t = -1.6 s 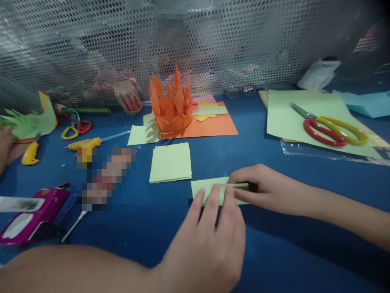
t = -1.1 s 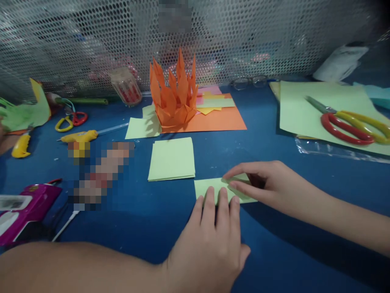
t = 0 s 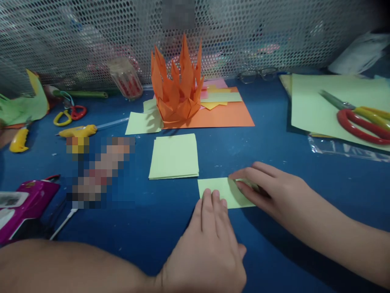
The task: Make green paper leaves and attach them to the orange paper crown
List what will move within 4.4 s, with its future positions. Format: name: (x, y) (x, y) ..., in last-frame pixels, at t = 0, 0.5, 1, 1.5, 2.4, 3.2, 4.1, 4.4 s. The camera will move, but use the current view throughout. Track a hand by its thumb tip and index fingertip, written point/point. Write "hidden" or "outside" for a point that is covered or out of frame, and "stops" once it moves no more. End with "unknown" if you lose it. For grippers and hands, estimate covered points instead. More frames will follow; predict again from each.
small light green paper square: (228, 193) (227, 194) (225, 190) (239, 195) (233, 191) (239, 198) (237, 200) (240, 203)
left hand: (241, 235)/(225, 205) (233, 231)/(213, 212) (226, 231)/(224, 199) (238, 223)/(219, 209) (230, 174)/(234, 178) (235, 208)/(243, 180) (238, 193)/(246, 189) (243, 195)/(250, 190)
right hand: (239, 183)/(235, 187) (243, 193)/(225, 194) (239, 208)/(225, 211) (277, 184)/(296, 217) (256, 209)/(234, 180) (260, 200)/(245, 186) (251, 189)/(243, 188) (247, 194)/(249, 193)

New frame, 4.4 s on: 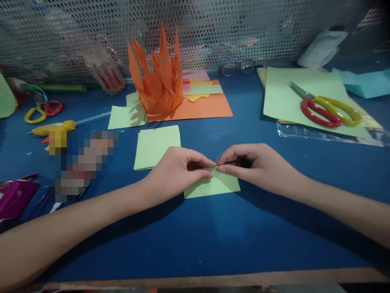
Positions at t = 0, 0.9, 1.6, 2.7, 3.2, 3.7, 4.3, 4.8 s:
small light green paper square: (212, 181) (229, 178) (225, 180) (229, 183) (232, 182) (228, 174) (223, 176) (218, 174)
left hand: (214, 175)/(220, 170) (206, 160)/(203, 167) (210, 167)/(210, 163) (228, 175)/(222, 181) (213, 175)/(228, 167) (203, 165)/(215, 168) (208, 173)/(219, 175) (240, 231)/(234, 199)
right hand: (216, 172)/(220, 173) (236, 172)/(245, 173) (235, 198)/(222, 163) (233, 182)/(237, 181) (231, 178)/(235, 182) (243, 199)/(242, 174) (232, 188)/(233, 194) (228, 183)/(226, 186)

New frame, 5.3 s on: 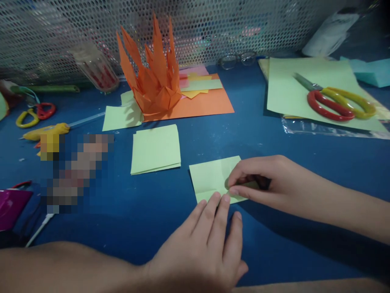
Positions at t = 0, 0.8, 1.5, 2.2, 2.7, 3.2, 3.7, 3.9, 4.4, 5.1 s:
small light green paper square: (219, 181) (222, 177) (222, 180) (219, 179) (220, 180) (221, 181) (227, 182) (229, 182) (234, 185) (235, 185)
left hand: (249, 257)/(238, 213) (246, 244)/(238, 209) (244, 246)/(237, 211) (228, 238)/(232, 210) (232, 237)/(229, 207) (221, 225)/(220, 212) (213, 216)/(208, 220) (218, 212)/(214, 216) (225, 208)/(231, 199) (226, 218)/(231, 198)
right hand: (230, 189)/(232, 193) (242, 181)/(240, 187) (243, 177)/(239, 187) (248, 194)/(228, 207) (255, 197)/(230, 209) (263, 204)/(245, 215) (278, 188)/(291, 207) (259, 164)/(256, 168) (241, 170)/(229, 171) (263, 186)/(241, 187)

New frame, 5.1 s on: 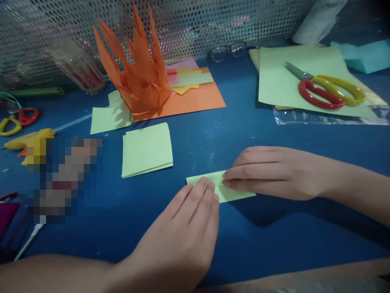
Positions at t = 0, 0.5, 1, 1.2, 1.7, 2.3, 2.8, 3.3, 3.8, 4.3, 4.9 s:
small light green paper square: (221, 186) (221, 187) (221, 187) (220, 186) (220, 186) (225, 186) (223, 187) (229, 194) (231, 200) (216, 181) (211, 178)
left hand: (210, 223)/(218, 199) (205, 214)/(214, 193) (204, 212)/(214, 190) (205, 213)/(213, 192) (205, 211)/(212, 191) (204, 213)/(212, 194) (207, 213)/(212, 194) (207, 194)/(212, 188) (223, 214)/(222, 196) (216, 195)/(202, 203) (210, 210)/(218, 194)
right hand: (248, 186)/(228, 186) (246, 185)/(230, 190) (243, 186)/(230, 190) (246, 182)/(229, 189) (241, 192)/(228, 192) (249, 174)/(257, 186) (236, 176)/(223, 162) (249, 190)/(227, 198) (247, 197)/(235, 205) (230, 182)/(218, 173) (223, 176)/(208, 162)

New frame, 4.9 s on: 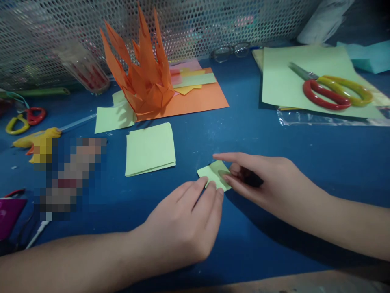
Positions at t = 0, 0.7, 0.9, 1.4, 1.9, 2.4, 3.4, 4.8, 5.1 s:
small light green paper square: (215, 177) (216, 178) (218, 178) (221, 176) (220, 174) (221, 173) (224, 178) (217, 174) (216, 167)
left hand: (215, 208)/(222, 192) (208, 209)/(217, 195) (210, 213)/(217, 199) (217, 202)/(225, 191) (218, 200)/(228, 187) (216, 202)/(229, 186) (207, 202)/(230, 189) (204, 186)/(210, 190) (209, 178)/(212, 175)
right hand: (228, 175)/(212, 161) (227, 171)/(210, 160) (228, 171)/(213, 158) (229, 170)/(212, 155) (233, 174)/(214, 156) (240, 176)/(219, 150) (234, 170)/(220, 145) (237, 187)/(236, 196) (233, 177)/(226, 177)

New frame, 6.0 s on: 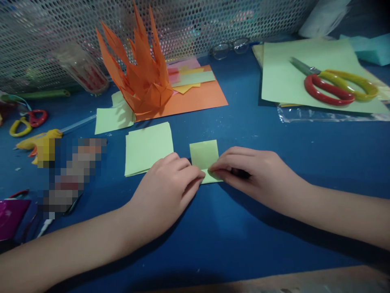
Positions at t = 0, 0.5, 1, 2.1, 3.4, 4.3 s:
small light green paper square: (205, 161) (205, 161) (204, 162) (221, 173) (224, 188) (218, 183)
left hand: (201, 176)/(203, 180) (203, 199)/(209, 183) (217, 209)/(207, 186) (215, 221)/(220, 193) (219, 206)/(215, 205) (215, 194)/(207, 206)
right hand: (217, 170)/(212, 175) (216, 170)/(208, 171) (215, 170)/(208, 169) (237, 162)/(207, 168) (241, 202)/(223, 200) (222, 178)/(225, 186)

